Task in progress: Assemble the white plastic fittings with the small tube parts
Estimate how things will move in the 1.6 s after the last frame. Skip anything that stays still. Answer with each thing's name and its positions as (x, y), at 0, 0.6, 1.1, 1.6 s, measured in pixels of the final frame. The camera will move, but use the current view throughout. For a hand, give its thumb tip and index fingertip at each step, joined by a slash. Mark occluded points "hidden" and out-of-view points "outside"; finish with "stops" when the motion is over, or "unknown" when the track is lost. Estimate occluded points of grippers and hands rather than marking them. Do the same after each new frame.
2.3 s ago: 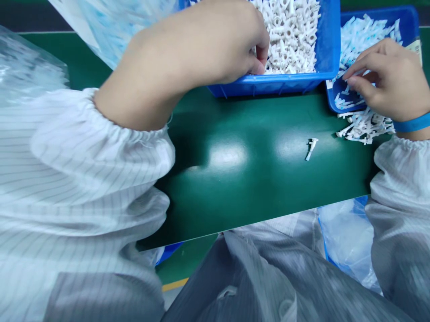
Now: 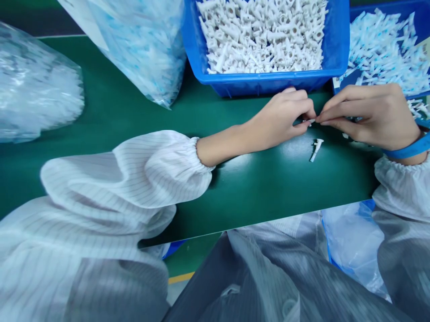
left hand: (303, 118)/(309, 124) (299, 124)/(306, 131) (304, 122)/(306, 132) (311, 126)/(305, 133)
right hand: (321, 119)/(311, 130) (316, 124)/(311, 130) (317, 127)/(310, 130) (317, 123)/(308, 128)

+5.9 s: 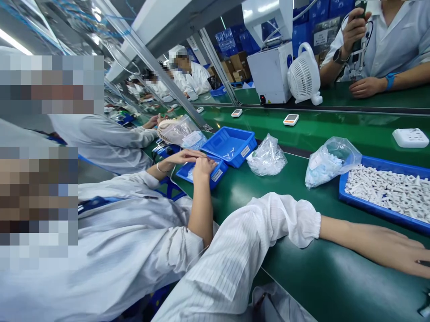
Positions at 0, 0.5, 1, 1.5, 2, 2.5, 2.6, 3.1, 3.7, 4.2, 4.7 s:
white plastic fitting: hidden hidden hidden (418, 253) (416, 258) (414, 263) (416, 263) (415, 261) (414, 260) (418, 261) (420, 259)

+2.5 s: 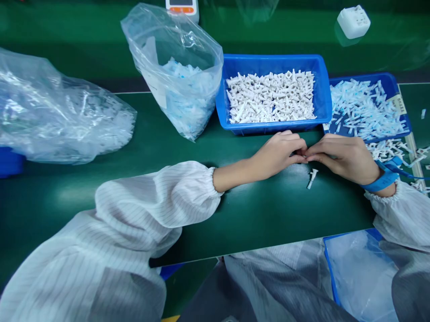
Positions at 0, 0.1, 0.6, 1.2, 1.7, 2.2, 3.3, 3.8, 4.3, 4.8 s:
white plastic fitting: (304, 159) (306, 158) (305, 157) (305, 157) (307, 155) (307, 154) hidden (305, 154) (322, 148) hidden
left hand: (304, 157)/(301, 159) (303, 158)/(299, 160) (302, 157)/(295, 160) (302, 155)/(301, 158) (304, 152)/(303, 157) (305, 152)/(302, 158) (304, 151)/(304, 158) (299, 139)/(302, 145) (275, 111)/(283, 106) (276, 108)/(281, 109)
right hand: (307, 157)/(301, 162) (307, 156)/(300, 160) (306, 151)/(299, 160) (309, 155)/(301, 160) (310, 155)/(302, 157) (320, 148)/(305, 159) (313, 151)/(305, 160) (315, 150)/(307, 157) (330, 150)/(325, 148) (350, 123)/(350, 116)

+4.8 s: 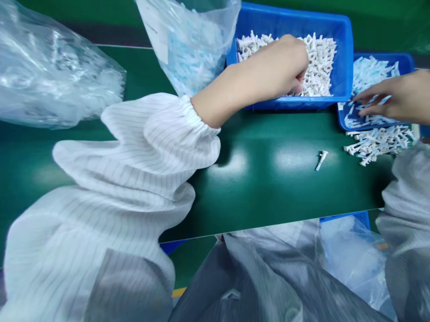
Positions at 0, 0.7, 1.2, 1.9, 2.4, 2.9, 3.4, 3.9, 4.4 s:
small light-blue tube: hidden hidden (368, 96) (355, 110) (327, 134) (326, 134) (329, 133) (324, 135) (323, 136)
left hand: (286, 85)/(290, 88) (327, 95)/(336, 85) (301, 129)/(300, 141) (300, 139)/(314, 148) (310, 143)/(311, 139) (312, 145)/(309, 139) (313, 145)/(310, 140) (312, 144)/(308, 142) (313, 144)/(307, 142)
right hand: (357, 108)/(357, 102) (347, 110)/(343, 108) (361, 100)/(363, 98) (344, 114)/(352, 112) (323, 137)/(321, 140) (322, 136)/(314, 142) (321, 134)/(317, 139) (323, 132)/(314, 141) (325, 130)/(316, 141)

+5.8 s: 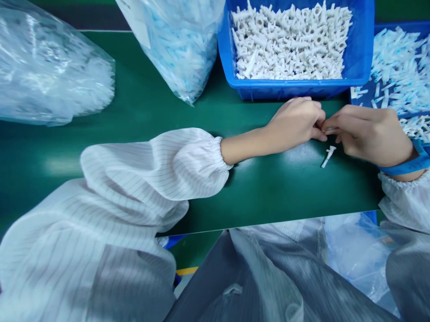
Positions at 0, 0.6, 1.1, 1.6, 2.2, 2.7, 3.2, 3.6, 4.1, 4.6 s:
white plastic fitting: hidden hidden (322, 133) (328, 124) (336, 123) (343, 145) stops
small light-blue tube: (331, 129) (329, 130) (329, 131) (349, 118) (350, 122) hidden hidden hidden hidden hidden
white plastic fitting: hidden hidden hidden hidden hidden hidden hidden (299, 53) (334, 116) (319, 127)
small light-blue tube: hidden hidden hidden hidden hidden hidden hidden hidden (357, 103) (338, 127)
left hand: (321, 136)/(315, 136) (321, 135)/(315, 136) (319, 139)/(312, 135) (338, 127)/(327, 125) (344, 115)/(331, 124) (324, 65)/(338, 68) (288, 78)/(304, 66) (282, 69)/(299, 46) (325, 114)/(327, 119) (319, 131)/(320, 126)
right hand: (342, 127)/(322, 134) (342, 127)/(322, 134) (334, 123)/(320, 134) (338, 119)/(333, 124) (335, 125)/(333, 126) (393, 95)/(382, 102) (346, 105)/(338, 98) (359, 93)/(350, 92) (356, 104)/(344, 105) (338, 130)/(328, 132)

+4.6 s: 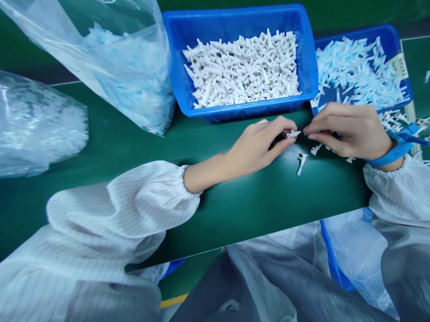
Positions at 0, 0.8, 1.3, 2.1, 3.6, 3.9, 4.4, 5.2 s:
white plastic fitting: (293, 134) (294, 142) (297, 145) (299, 144) hidden (296, 144) (319, 144) hidden
small light-blue tube: (307, 133) (298, 141) (298, 144) hidden hidden hidden hidden hidden
left hand: (291, 138)/(295, 133) (289, 140)/(290, 144) (294, 140)/(287, 148) (296, 141)/(293, 145) (293, 137)/(292, 144) (283, 122)/(288, 130) (260, 88)/(279, 76) (269, 67)/(276, 68)
right hand: (308, 136)/(300, 139) (297, 142)/(290, 145) (298, 145)/(293, 148) (305, 137)/(295, 146) (309, 137)/(306, 145) (308, 137)/(304, 145) (314, 143)/(308, 136) (314, 107)/(312, 109)

